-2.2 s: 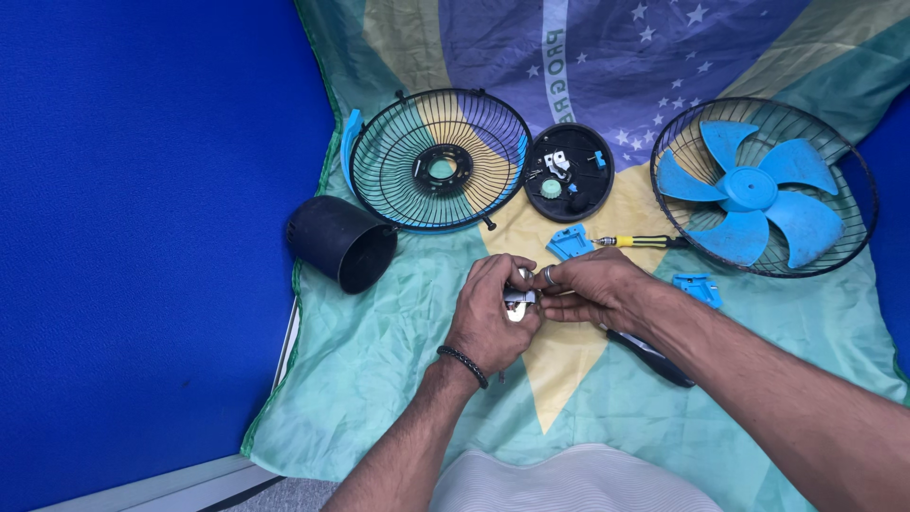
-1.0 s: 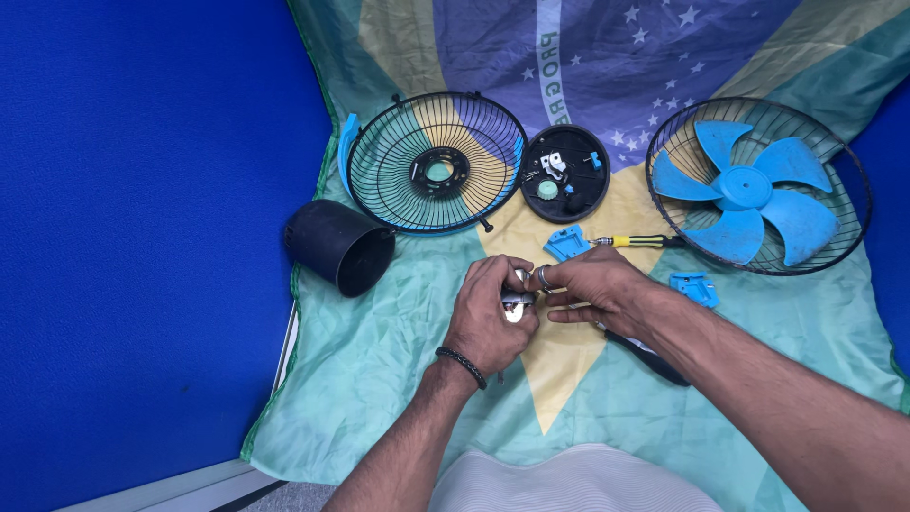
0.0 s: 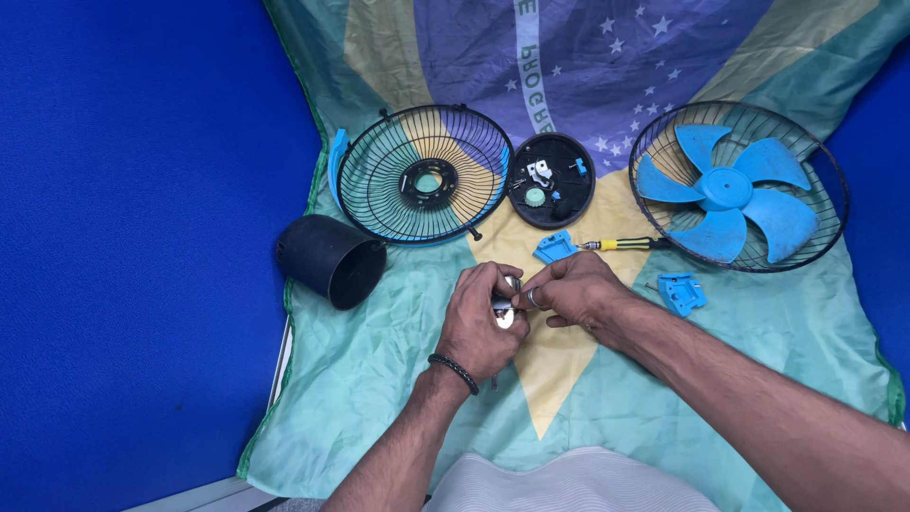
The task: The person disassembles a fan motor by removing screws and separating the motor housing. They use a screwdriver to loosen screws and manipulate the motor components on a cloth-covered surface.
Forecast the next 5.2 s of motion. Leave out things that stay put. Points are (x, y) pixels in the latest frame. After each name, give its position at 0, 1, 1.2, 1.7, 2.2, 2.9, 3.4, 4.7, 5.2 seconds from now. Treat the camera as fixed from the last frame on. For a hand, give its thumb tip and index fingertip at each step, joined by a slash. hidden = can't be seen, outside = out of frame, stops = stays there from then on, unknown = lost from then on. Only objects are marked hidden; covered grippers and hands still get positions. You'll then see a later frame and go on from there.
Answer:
black-handled screwdriver: hidden hidden hidden (602, 322) (635, 327) (597, 330) (602, 340) stops
left hand: (518, 314)/(507, 297) (518, 318)/(515, 281) (518, 318)/(520, 288) (518, 290)/(497, 271) (521, 281)/(499, 270) (517, 278)/(501, 268) stops
right hand: (527, 298)/(528, 297) (520, 293)/(530, 298) (522, 294)/(528, 300) (585, 362)/(599, 334) (623, 339)/(634, 322) (580, 346)/(578, 318) (589, 359)/(581, 325) (587, 345)/(597, 373) (584, 351)/(588, 349)

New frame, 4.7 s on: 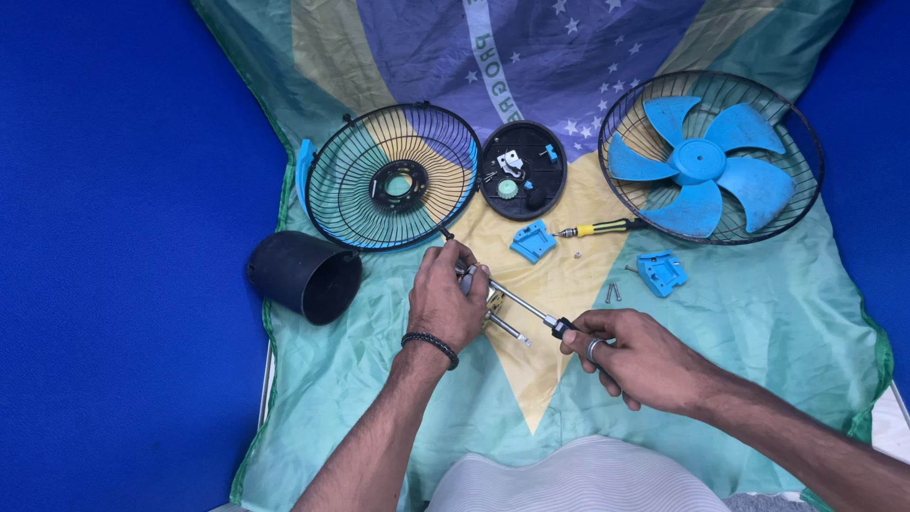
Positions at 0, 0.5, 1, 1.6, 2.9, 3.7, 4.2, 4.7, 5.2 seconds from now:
black-handled screwdriver: (560, 327) (560, 329) (561, 335) (578, 323) (560, 324) stops
left hand: (483, 273)/(470, 266) (484, 269)/(469, 267) (483, 268)/(469, 268) (484, 272)/(468, 267) (482, 269)/(467, 265) (478, 269)/(463, 264) (496, 284)/(464, 269) (489, 298)/(462, 266) (492, 304)/(465, 270)
right hand: (561, 337)/(575, 364) (557, 343)/(564, 340) (559, 351)/(567, 344) (576, 342)/(583, 310) (564, 336)/(568, 346) (562, 339)/(581, 340) (560, 333)/(576, 326) (561, 342)/(573, 344) (565, 332)/(576, 334)

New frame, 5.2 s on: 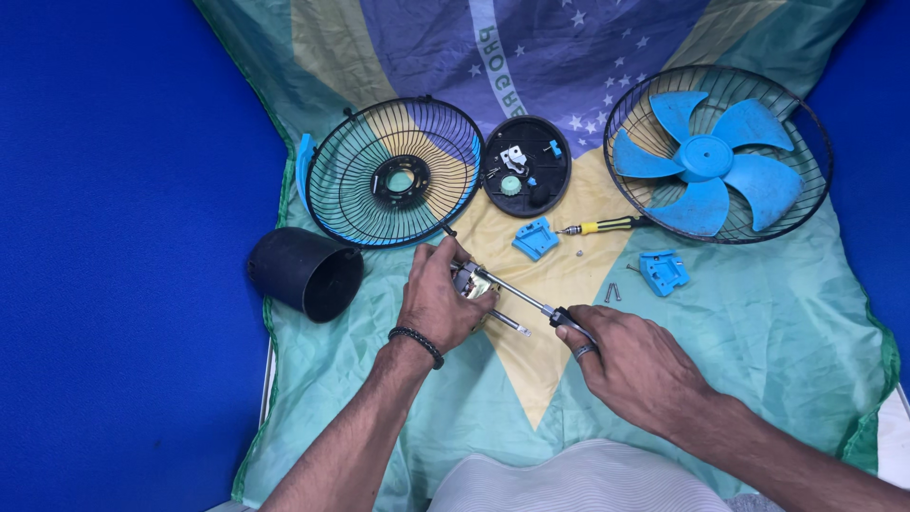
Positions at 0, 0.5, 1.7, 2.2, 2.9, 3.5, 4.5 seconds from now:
metal fan motor with shaft: (472, 284) (472, 286) (443, 276) (440, 296) (458, 300) (460, 301) (451, 301)
black-handled screwdriver: (562, 317) (558, 322) (587, 303) (583, 311) (590, 317) stops
left hand: (493, 300)/(466, 266) (490, 302)/(467, 263) (468, 294)/(420, 277) (459, 321)/(433, 270) (480, 318)/(451, 273) (475, 303)/(459, 282) (476, 304)/(450, 289)
right hand: (566, 329)/(577, 331) (561, 327)/(558, 346) (597, 317)/(601, 303) (599, 323)/(597, 305) (653, 268)/(632, 257) (610, 298)/(622, 292) (591, 296)/(607, 285)

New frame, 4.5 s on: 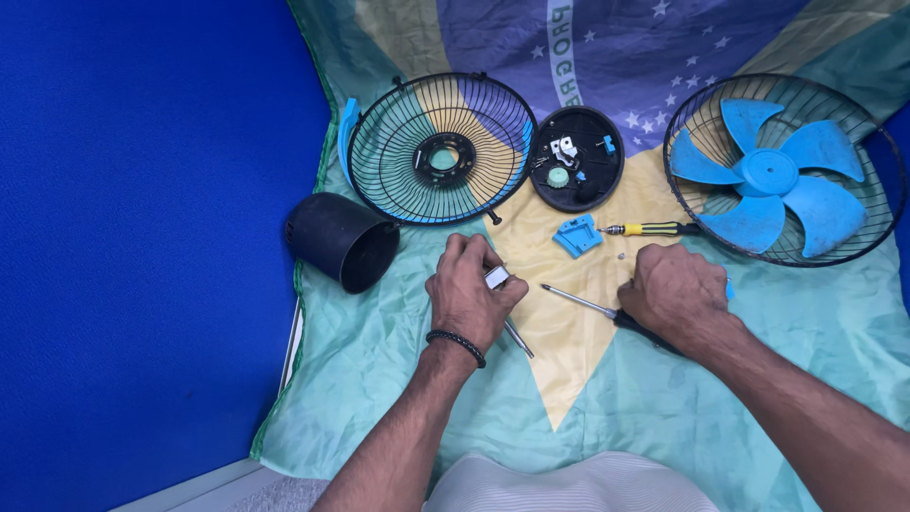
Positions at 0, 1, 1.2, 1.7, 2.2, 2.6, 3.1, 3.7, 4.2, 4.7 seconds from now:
left hand: (516, 286)/(493, 268) (509, 277)/(494, 261) (506, 275)/(494, 260) (503, 275)/(496, 258) (500, 274)/(495, 258) (501, 274)/(494, 258) (503, 283)/(493, 260) (506, 284)/(497, 262) (510, 283)/(498, 254) (512, 309)/(490, 258)
right hand: (632, 294)/(649, 286) (533, 290)/(530, 281) (538, 290)/(526, 278) (527, 281)/(527, 279) (517, 289)/(523, 272) (538, 293)/(523, 272) (520, 290)/(521, 278) (523, 285)/(527, 277) (523, 287)/(512, 256) (511, 284)/(503, 253)

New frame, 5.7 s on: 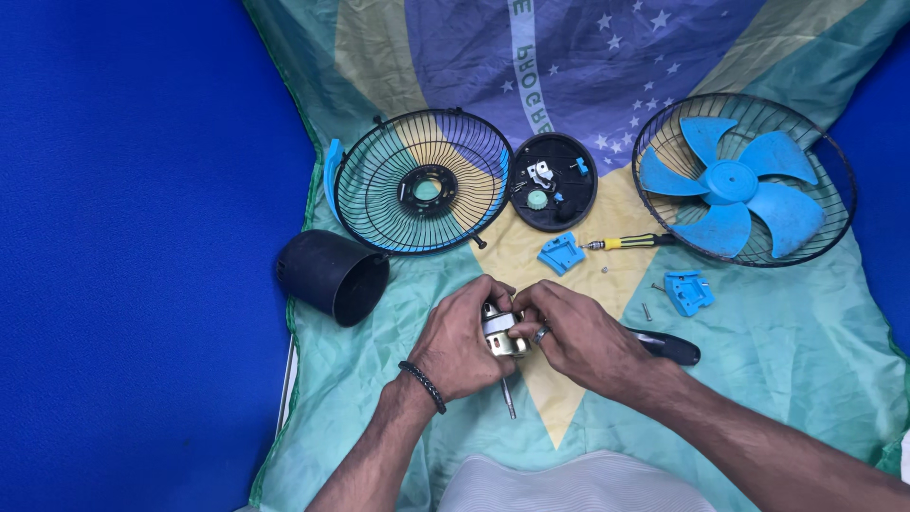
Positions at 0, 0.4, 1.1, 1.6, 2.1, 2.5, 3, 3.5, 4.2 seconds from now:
left hand: (511, 358)/(499, 309) (511, 351)/(492, 311) (525, 343)/(503, 311) (509, 343)/(499, 310) (505, 344)/(496, 314) (503, 343)/(491, 318) (503, 347)/(489, 321) stops
right hand: (546, 333)/(526, 305) (528, 332)/(513, 305) (532, 317)/(525, 319) (687, 273)/(685, 267) (603, 283)/(603, 270) (561, 293)/(558, 282) (520, 321)/(501, 311) (510, 319)/(500, 307) (500, 311)/(513, 317)

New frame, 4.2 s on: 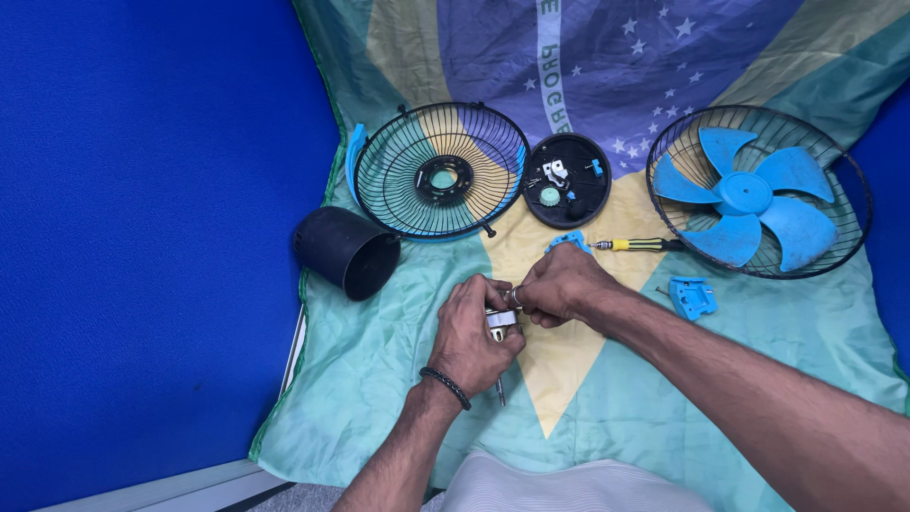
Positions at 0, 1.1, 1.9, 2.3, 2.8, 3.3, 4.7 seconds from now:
left hand: (511, 332)/(496, 307) (513, 336)/(497, 297) (517, 336)/(501, 293) (516, 337)/(501, 294) (517, 337)/(500, 286) stops

